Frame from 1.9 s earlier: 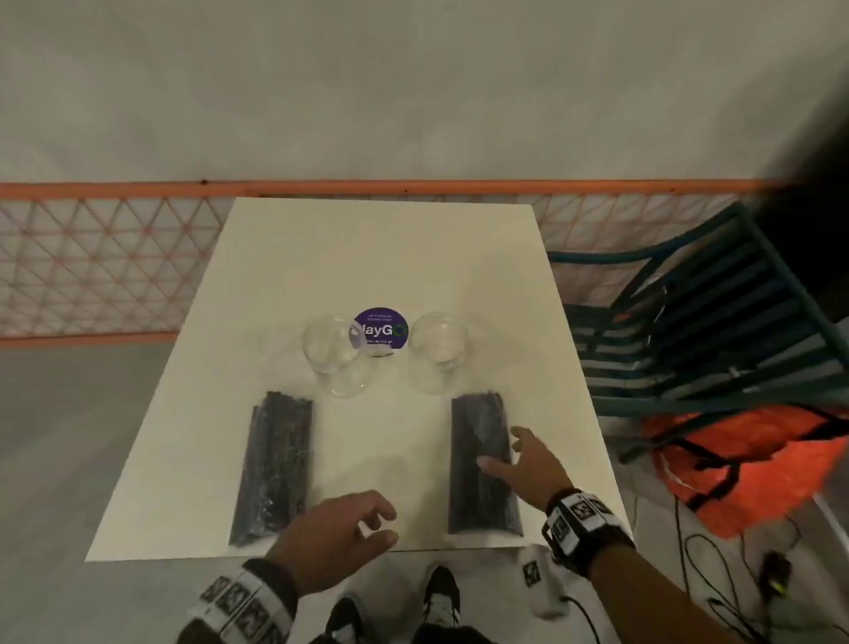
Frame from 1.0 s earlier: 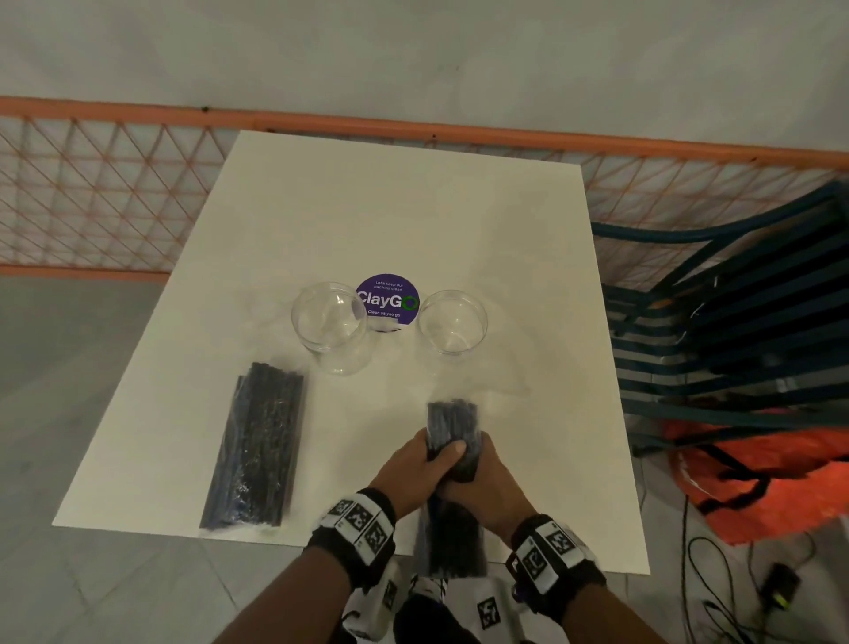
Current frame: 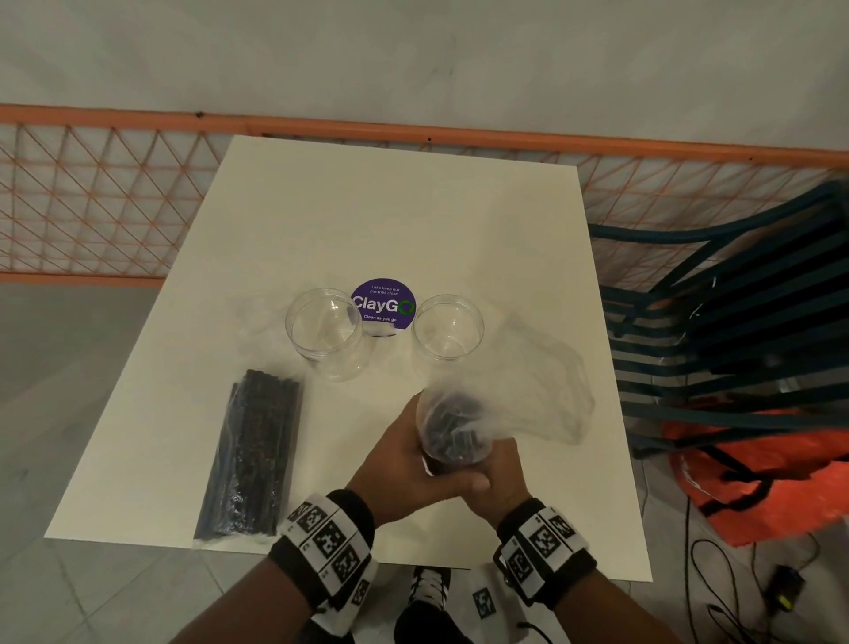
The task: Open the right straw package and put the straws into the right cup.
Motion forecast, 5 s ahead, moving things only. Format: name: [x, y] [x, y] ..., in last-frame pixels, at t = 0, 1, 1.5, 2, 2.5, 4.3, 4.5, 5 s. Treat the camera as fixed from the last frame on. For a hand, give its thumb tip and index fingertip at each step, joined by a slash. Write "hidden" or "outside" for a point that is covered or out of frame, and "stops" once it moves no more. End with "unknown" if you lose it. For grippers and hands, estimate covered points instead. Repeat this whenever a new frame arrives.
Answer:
bundle of thin black straws: [455, 432] [466, 429] [467, 442] [464, 450] [469, 445] [507, 273] [514, 235] [484, 244]
clear plastic straw bag: [491, 405] [482, 422] [464, 451] [470, 456] [479, 468] [525, 270] [531, 218] [493, 228]
left hand: [477, 472]/[457, 402] [478, 457]/[463, 416] [481, 515]/[435, 383] [505, 474]/[474, 421] [483, 470]/[463, 435] [440, 301]/[448, 346] [456, 235]/[456, 259] [497, 318]/[469, 283]
right hand: [432, 449]/[439, 456] [450, 471]/[463, 411] [425, 463]/[448, 431] [442, 454]/[436, 449] [446, 485]/[432, 460] [462, 305]/[489, 274] [477, 240]/[503, 212] [455, 243]/[470, 227]

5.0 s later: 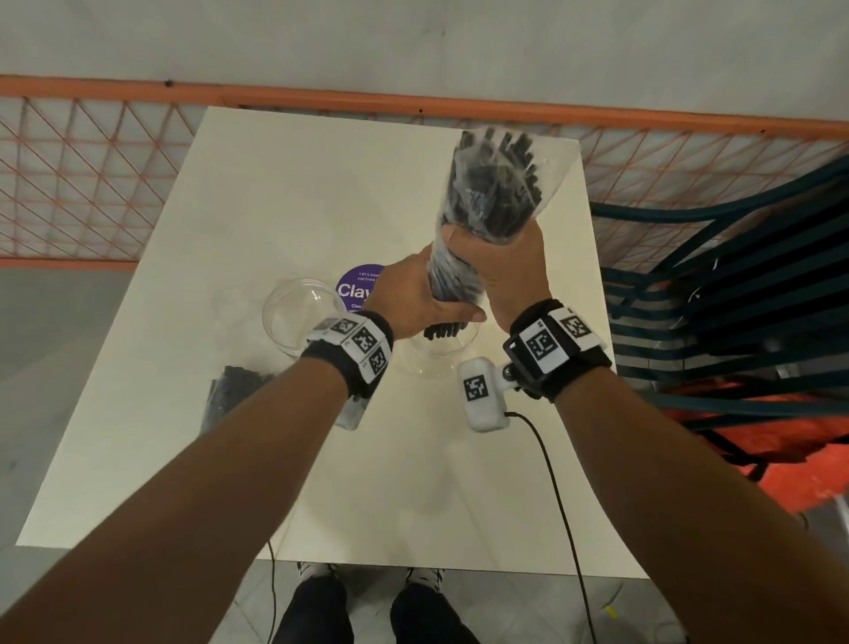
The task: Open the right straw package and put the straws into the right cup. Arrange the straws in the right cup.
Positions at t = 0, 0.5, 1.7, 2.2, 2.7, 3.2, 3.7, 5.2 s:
bundle of thin black straws: [478, 232] [451, 291] [443, 316] [447, 322] [437, 352] [437, 352] [437, 352] [465, 299]
clear plastic straw bag: [488, 212] [461, 276] [468, 266] [532, 193] [536, 360] [487, 456] [460, 456] [440, 473]
left hand: [492, 312]/[462, 272] [465, 338]/[452, 291] [476, 250]/[475, 218] [454, 268]/[447, 245] [467, 247]/[477, 206] [465, 408]/[485, 375] [441, 462]/[437, 444] [510, 324]/[457, 257]
right hand: [445, 230]/[462, 212] [416, 310]/[431, 275] [435, 285]/[452, 261] [526, 173]/[515, 164] [525, 301]/[527, 274] [481, 431]/[499, 400] [457, 480]/[460, 452] [441, 324]/[461, 277]

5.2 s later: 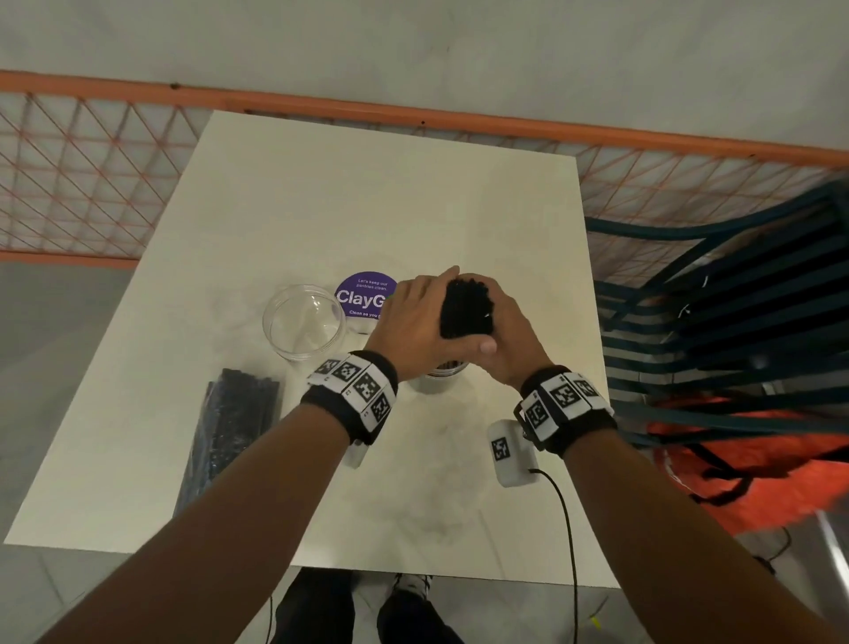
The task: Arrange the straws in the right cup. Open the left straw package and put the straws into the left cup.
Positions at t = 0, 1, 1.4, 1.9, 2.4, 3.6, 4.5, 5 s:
bundle of thin black straws: [464, 313] [473, 308] [456, 308] [456, 305] [461, 305] [452, 326] stops
bundle of thick black straws: [229, 436] [229, 436] [229, 436] [229, 436] [229, 436] [229, 436] [261, 437] [259, 412]
clear plastic straw bag: [231, 426] [231, 426] [231, 426] [231, 426] [231, 426] [231, 426] [256, 416] [233, 379]
left hand: [506, 337]/[455, 270] [506, 347]/[468, 273] [478, 319]/[466, 287] [484, 326]/[465, 301] [495, 328]/[475, 295] [339, 430]/[330, 411] [263, 444]/[210, 407] [238, 456]/[228, 413]
right hand: [439, 334]/[459, 288] [479, 298]/[504, 243] [445, 281]/[451, 249] [435, 283]/[448, 247] [439, 278]/[450, 242] [370, 426]/[366, 421] [244, 482]/[272, 425] [193, 481]/[242, 396]

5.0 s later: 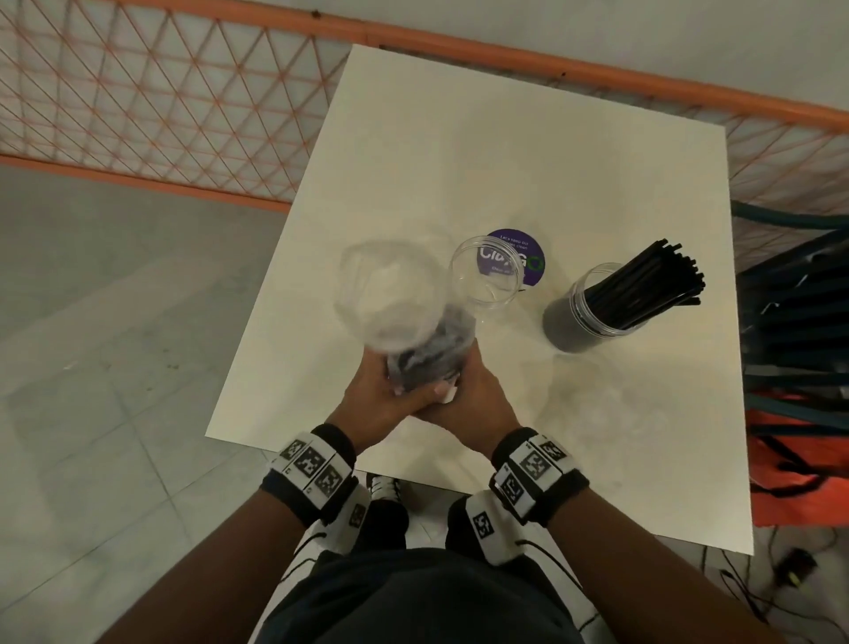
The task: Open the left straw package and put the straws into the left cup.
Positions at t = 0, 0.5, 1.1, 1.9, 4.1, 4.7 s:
bundle of thick black straws: [428, 352] [446, 362] [455, 351] [445, 371] [534, 194] [501, 219]
clear plastic straw bag: [409, 319] [443, 346] [451, 358] [447, 391] [552, 162] [508, 181]
left hand: [444, 388]/[427, 349] [469, 405]/[440, 360] [468, 402]/[444, 369] [481, 413]/[451, 354] [478, 203]/[476, 251] [458, 241]/[477, 223]
right hand: [406, 405]/[441, 335] [437, 408]/[451, 382] [425, 408]/[457, 329] [436, 411]/[445, 379] [485, 217]/[502, 203] [468, 237]/[515, 202]

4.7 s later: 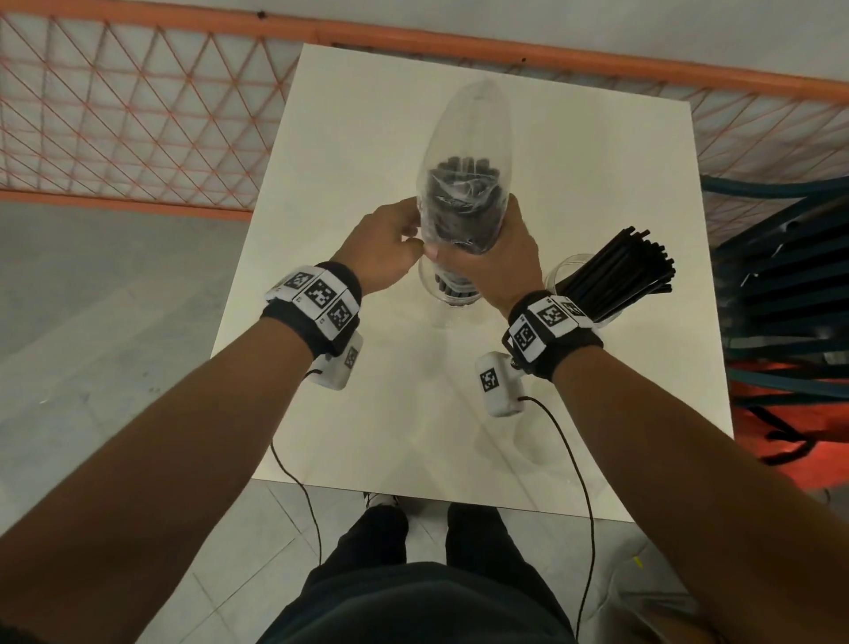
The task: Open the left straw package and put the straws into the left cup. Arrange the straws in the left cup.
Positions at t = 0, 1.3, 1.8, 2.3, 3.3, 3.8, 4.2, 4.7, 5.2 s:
bundle of thick black straws: [463, 219] [455, 252] [457, 249] [457, 249] [457, 249] [458, 240] [458, 239] [458, 229] [437, 230]
clear plastic straw bag: [466, 179] [502, 138] [585, 114] [437, 365] [504, 427] stops
left hand: [419, 246]/[439, 225] [483, 223]/[448, 140] [439, 119]/outside [425, 353]/[416, 342] [465, 303]/[434, 302] [504, 266]/[420, 187] [504, 265]/[442, 204] [488, 247]/[453, 214] [458, 233]/[438, 222]
right hand: [427, 243]/[475, 201] [495, 156]/[502, 157] [524, 151]/[519, 171] [410, 388]/[409, 354] [540, 366]/[547, 352] [526, 308]/[545, 294] [494, 232]/[505, 206] [446, 216]/[474, 181] [407, 234]/[434, 182]

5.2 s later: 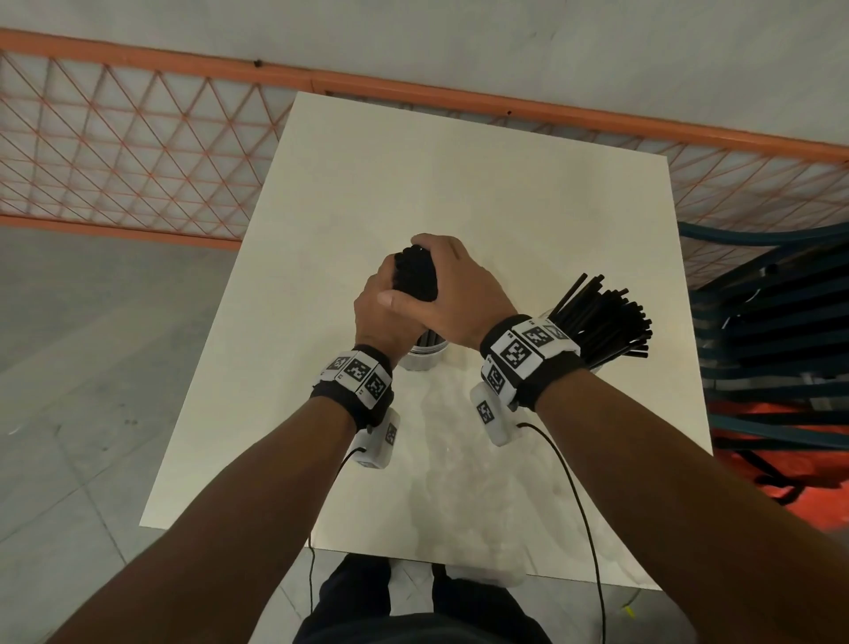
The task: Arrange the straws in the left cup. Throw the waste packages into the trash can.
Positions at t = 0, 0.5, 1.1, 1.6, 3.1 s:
bundle of thick black straws: [418, 285] [413, 287] [412, 283] [422, 296] [435, 307]
clear plastic straw bag: [471, 498] [471, 498] [471, 498] [471, 498] [569, 521]
left hand: [439, 288]/[420, 275] [431, 284]/[417, 266] [437, 287]/[404, 254] [437, 292]/[383, 234] [563, 524]/[551, 515]
right hand: [386, 292]/[415, 238] [374, 285]/[393, 246] [377, 281]/[402, 228] [397, 266]/[420, 219] [558, 458]/[553, 453]

